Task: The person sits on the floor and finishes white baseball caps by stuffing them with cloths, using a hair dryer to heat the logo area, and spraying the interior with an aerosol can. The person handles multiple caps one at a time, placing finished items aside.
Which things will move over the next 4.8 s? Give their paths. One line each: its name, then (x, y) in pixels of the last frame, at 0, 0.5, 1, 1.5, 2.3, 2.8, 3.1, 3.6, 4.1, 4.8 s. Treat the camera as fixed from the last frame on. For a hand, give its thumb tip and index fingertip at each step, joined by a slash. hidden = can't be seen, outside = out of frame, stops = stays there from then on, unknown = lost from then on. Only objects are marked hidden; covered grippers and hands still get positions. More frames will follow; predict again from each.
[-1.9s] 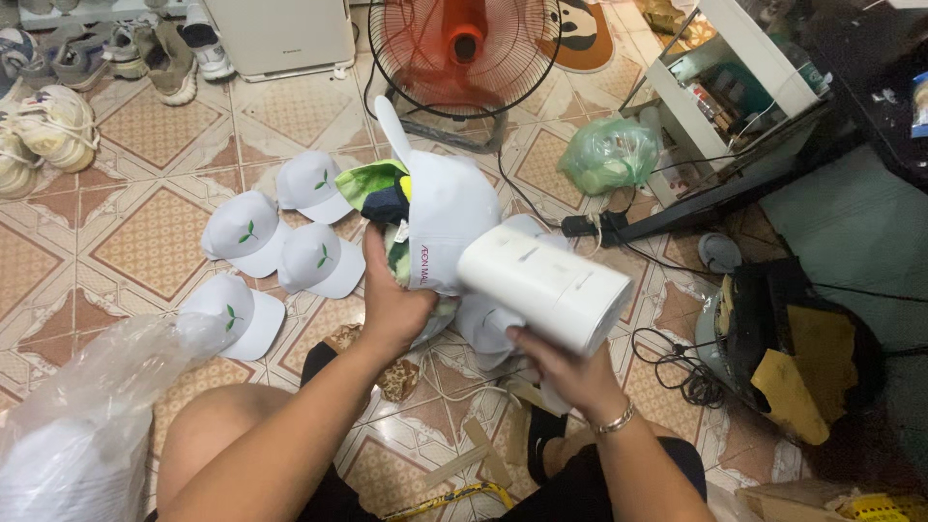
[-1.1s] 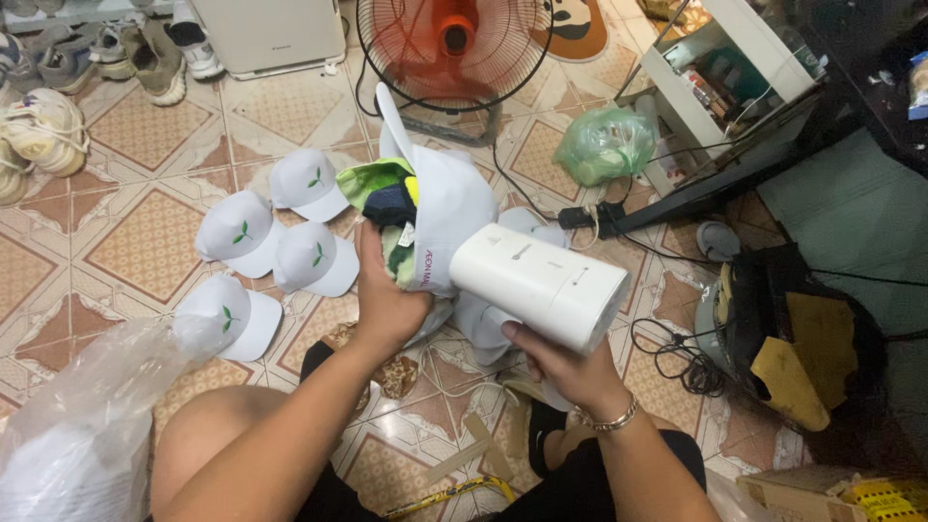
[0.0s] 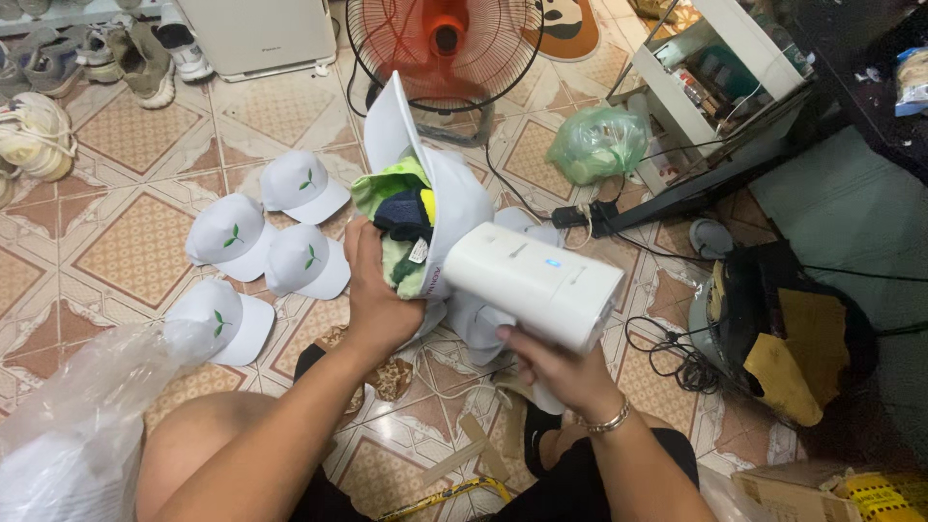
white baseball cap with green sprout logo: (444, 200) (445, 202) (447, 204) (452, 206) (451, 204) (436, 208) (430, 216) (424, 219) (421, 221) (413, 217)
white handheld steamer-style dryer: (534, 287) (541, 277) (551, 265) (536, 283) (533, 287) (544, 264) (538, 269) (535, 279) (541, 272) (526, 291)
bright green patterned cloth: (383, 184) (390, 185) (394, 184) (398, 188) (390, 184) (359, 175) (351, 175) (346, 179) (344, 178) (339, 182)
watermelon-striped fabric stuffing ball: (406, 262) (407, 263) (411, 264) (414, 267) (407, 264) (386, 253) (378, 252) (369, 251) (364, 254) hidden
left hand: (432, 276)/(396, 218) (430, 279)/(397, 219) (426, 277)/(399, 220) (431, 281)/(403, 224) (429, 281)/(393, 223) (417, 278)/(377, 208) (413, 288)/(374, 208) (413, 299)/(382, 213) (406, 300)/(384, 214) (400, 294)/(392, 220)

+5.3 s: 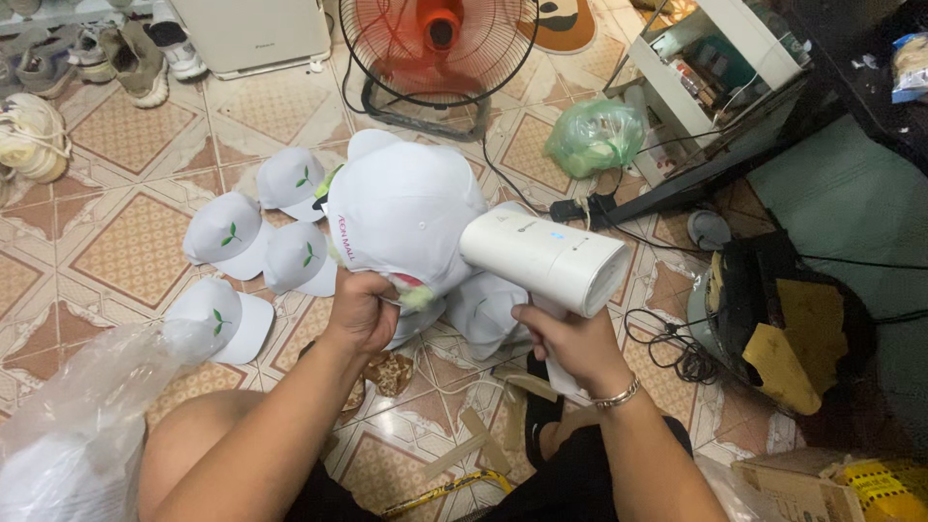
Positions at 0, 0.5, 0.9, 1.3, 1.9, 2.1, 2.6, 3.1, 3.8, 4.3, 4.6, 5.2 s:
white baseball cap with green sprout logo: (403, 212) (398, 216) (395, 212) (399, 215) (403, 217) (414, 221) (433, 279) (446, 235) (421, 234) (428, 233) (436, 227) (435, 236)
white handheld steamer-style dryer: (545, 261) (518, 293) (509, 299) (534, 280) (524, 296) (598, 254) (611, 235) (574, 267) (597, 249) (545, 268) (552, 262) (564, 249)
left hand: (390, 289)/(391, 228) (383, 289)/(397, 241) (387, 288)/(398, 242) (374, 286)/(390, 242) (378, 286)/(392, 244) (358, 270)/(390, 228) (366, 214)/(409, 214) (419, 276)/(429, 235) (409, 290)/(410, 238) (421, 300)/(422, 237) (424, 307)/(434, 245) (420, 309)/(434, 251)
right hand: (511, 326)/(518, 317) (505, 335)/(512, 319) (498, 335)/(508, 308) (509, 333)/(514, 319) (509, 342)/(512, 330) (553, 297)/(560, 289) (558, 287)/(566, 275) (515, 291)/(530, 285) (547, 271)/(548, 278) (533, 305)/(541, 286) (535, 303)/(542, 283) (538, 297)/(542, 279)

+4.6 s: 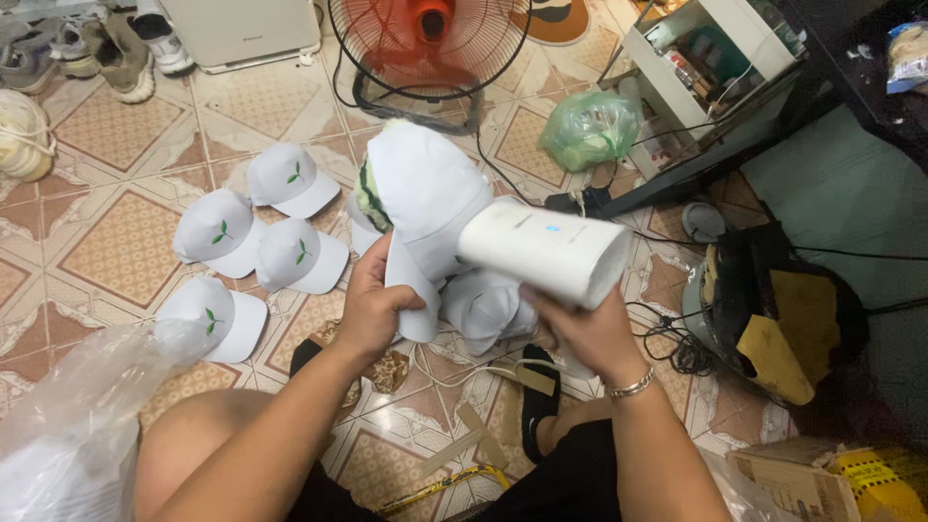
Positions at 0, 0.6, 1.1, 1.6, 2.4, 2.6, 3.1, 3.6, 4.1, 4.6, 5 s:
white baseball cap with green sprout logo: (426, 218) (426, 227) (428, 233) (432, 234) (434, 240) (426, 236) (424, 235) (423, 233) (421, 241) (408, 228) (402, 222)
white handheld steamer-style dryer: (545, 252) (558, 239) (539, 261) (557, 247) (558, 239) (543, 258) (548, 259) (548, 254) (558, 249) (531, 258) (534, 249)
left hand: (415, 300)/(424, 237) (411, 302)/(425, 242) (412, 305)/(428, 248) (414, 308)/(430, 245) (416, 310)/(431, 250) (410, 309)/(425, 249) (407, 310)/(423, 247) (398, 300)/(409, 231) (366, 284)/(397, 224) (357, 278)/(396, 233) (352, 276)/(387, 231)
right hand: (528, 295)/(536, 274) (531, 288)/(535, 270) (527, 295)/(531, 276) (536, 290)/(539, 271) (530, 287)/(537, 270) (531, 295)/(537, 275) (531, 298)/(538, 269) (536, 291)/(545, 266) (541, 293)/(544, 271) (512, 292)/(515, 282) (504, 287)/(509, 286)

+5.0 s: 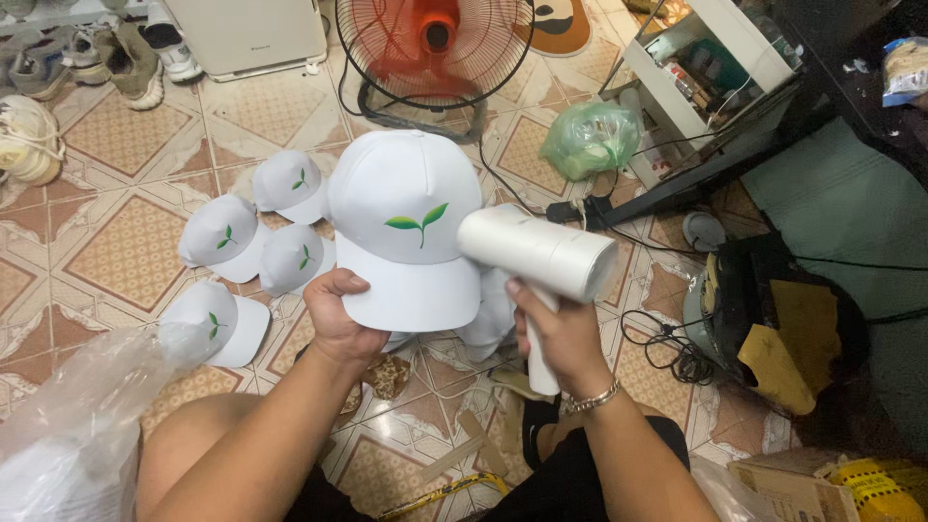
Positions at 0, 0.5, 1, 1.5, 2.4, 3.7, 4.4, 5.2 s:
white baseball cap with green sprout logo: (406, 229) (407, 233) (471, 266) (471, 298) (431, 254) (432, 252) (433, 256) (426, 259)
white handheld steamer-style dryer: (536, 257) (527, 267) (652, 230) (599, 244) (592, 245) (571, 262) (558, 274) (551, 270)
left hand: (357, 282)/(391, 239) (363, 285)/(392, 234) (411, 330)/(446, 253) (419, 276)/(454, 266) (411, 288)/(419, 247) (433, 305)/(446, 270) (432, 307)/(445, 273) (423, 304)/(433, 269)
right hand: (507, 295)/(511, 293) (499, 299)/(503, 297) (607, 242)/(595, 234) (557, 272)/(552, 265) (561, 279)/(569, 261) (549, 309)/(558, 290) (544, 316)/(549, 291) (534, 309)/(543, 280)

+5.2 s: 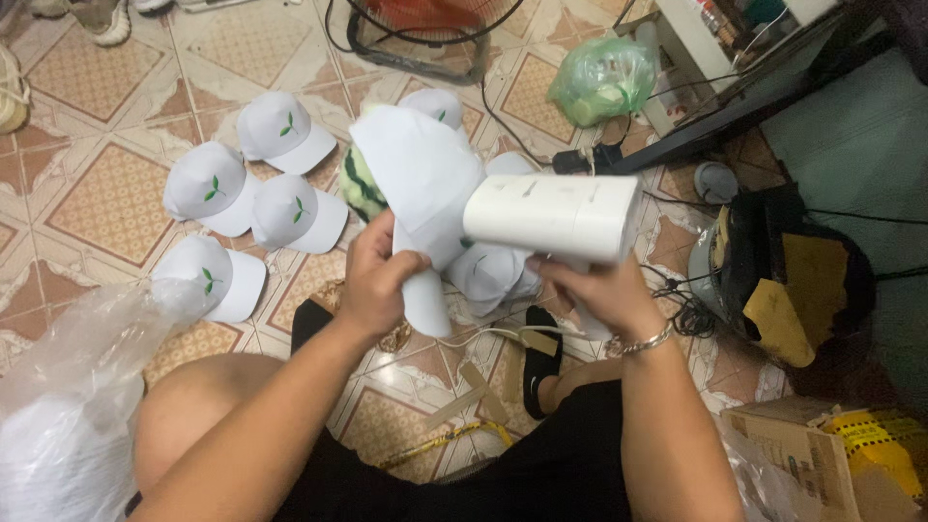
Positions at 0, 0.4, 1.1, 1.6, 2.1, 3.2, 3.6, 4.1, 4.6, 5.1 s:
white baseball cap with green sprout logo: (418, 203) (316, 159) (390, 169) (407, 170) (414, 194) (469, 194) (493, 212) (499, 239) (502, 263) (553, 249)
white handheld steamer-style dryer: (552, 218) (483, 261) hidden hidden hidden (409, 394) stops
bright green patterned cloth: hidden hidden (427, 238) (435, 245) (427, 261) (456, 226) (469, 209) (467, 250) (481, 283) (489, 292)
watermelon-striped fabric stuffing ball: (360, 183) hidden hidden hidden hidden (393, 195) (418, 197) (421, 248) (416, 276) (396, 300)
left hand: (414, 253)/(425, 214) (301, 190)/(298, 144) (367, 167)/(370, 139) (379, 169)/(383, 142) (406, 163)/(406, 141) (457, 190)/(459, 167) (470, 234)/(469, 190) (456, 324)/(485, 231) (465, 295)/(482, 264) (477, 327)/(471, 293)
right hand: (533, 259)/(544, 228) (493, 300)/(504, 261) (461, 338)/(459, 309) (860, 211)/(893, 197) outside (607, 282)/(640, 229) (509, 233)/(517, 222) (519, 243)/(520, 240) (521, 254)/(525, 248) (563, 259)/(570, 239)

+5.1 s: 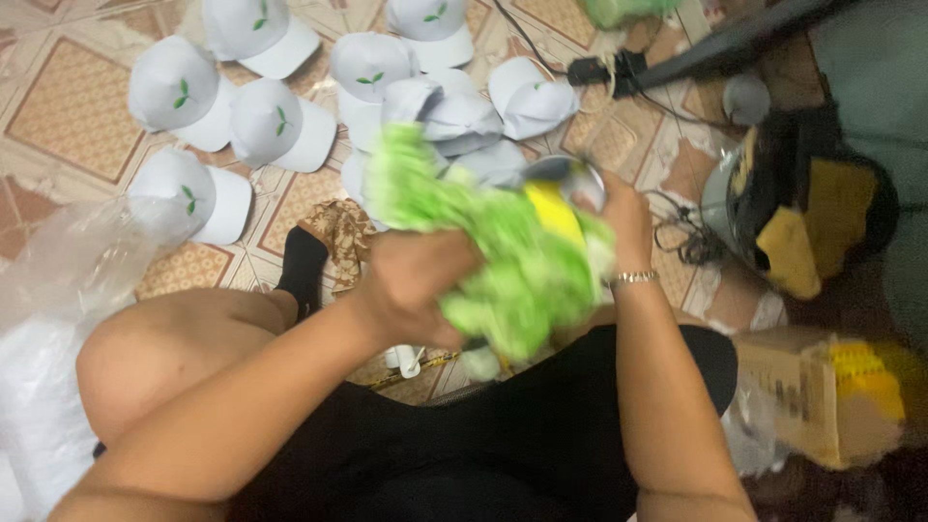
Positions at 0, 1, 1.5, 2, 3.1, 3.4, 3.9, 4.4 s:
white baseball cap with green sprout logo: (568, 186) (494, 141) (448, 134) (487, 140) (438, 135) (361, 316) (409, 398) (442, 427)
bright green patterned cloth: (493, 254) (331, 191) stops
watermelon-striped fabric stuffing ball: (385, 230) (338, 285) (338, 285) (338, 285) (338, 285) hidden hidden hidden
brown cardboard strip: hidden hidden hidden hidden (597, 347) (607, 368) (554, 348) (568, 326)
left hand: (476, 292)/(471, 252) (489, 249)/(470, 178) (440, 190)/(444, 194) (463, 220)/(460, 220) (412, 238)/(400, 213) (359, 424)/(342, 384) (388, 515)/(375, 474) outside/(404, 501)
right hand: (579, 199)/(590, 175) (518, 205)/(515, 176) (475, 254)/(473, 227) (512, 267)/(518, 256) (618, 285)/(594, 290) (622, 346)/(626, 305) (565, 328)/(561, 321) (564, 331)/(587, 310)

